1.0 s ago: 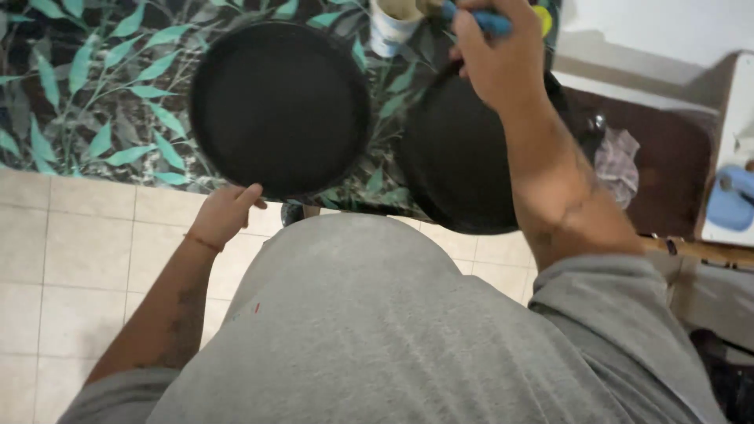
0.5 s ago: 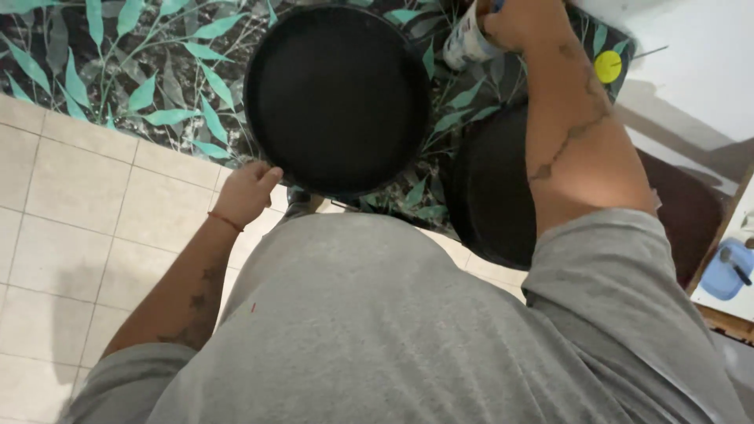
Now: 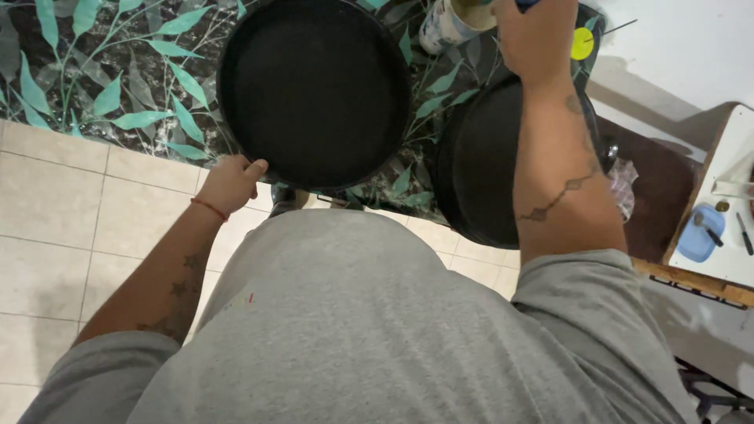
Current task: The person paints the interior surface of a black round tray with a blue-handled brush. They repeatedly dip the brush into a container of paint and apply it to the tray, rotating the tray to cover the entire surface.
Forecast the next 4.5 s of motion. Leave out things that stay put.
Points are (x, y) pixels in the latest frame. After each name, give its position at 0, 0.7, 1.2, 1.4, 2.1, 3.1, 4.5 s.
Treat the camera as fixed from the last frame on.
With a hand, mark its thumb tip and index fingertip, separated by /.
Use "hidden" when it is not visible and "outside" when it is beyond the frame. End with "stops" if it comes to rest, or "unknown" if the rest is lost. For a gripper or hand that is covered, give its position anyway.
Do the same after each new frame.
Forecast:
blue-handled brush: (422, 48) (324, 121) (290, 149) (356, 51) (266, 57) (355, 31) (327, 146)
round black tray: (315, 92) (310, 89) (306, 98) (310, 99) (309, 92) (305, 92) (291, 94)
left hand: (265, 160)/(254, 187) (263, 159)/(254, 170) (261, 158)/(253, 175) (261, 161)/(252, 179) (265, 163)/(254, 175) (265, 163)/(254, 179) (252, 152)/(243, 173)

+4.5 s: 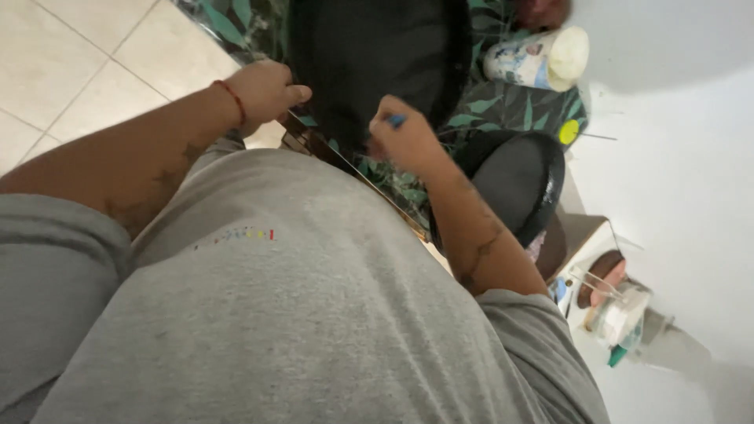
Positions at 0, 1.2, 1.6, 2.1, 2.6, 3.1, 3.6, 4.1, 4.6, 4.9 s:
blue-handled brush: (390, 122) (444, 90) (460, 55) (405, 58) (427, 87) (416, 114) (385, 140) (371, 128) (403, 104) (397, 125)
round black tray: (377, 53) (386, 57) (380, 59) (376, 57) (374, 66) (377, 55) (380, 52) (383, 61) (388, 67) (383, 69)
right hand: (381, 123)/(387, 123) (431, 85)/(438, 80) (436, 49)/(437, 51) (404, 47)/(410, 47) (423, 79)/(435, 77) (418, 110)/(421, 104) (392, 131)/(397, 130) (364, 120)/(372, 125) (409, 95)/(414, 96) (402, 123)/(407, 117)

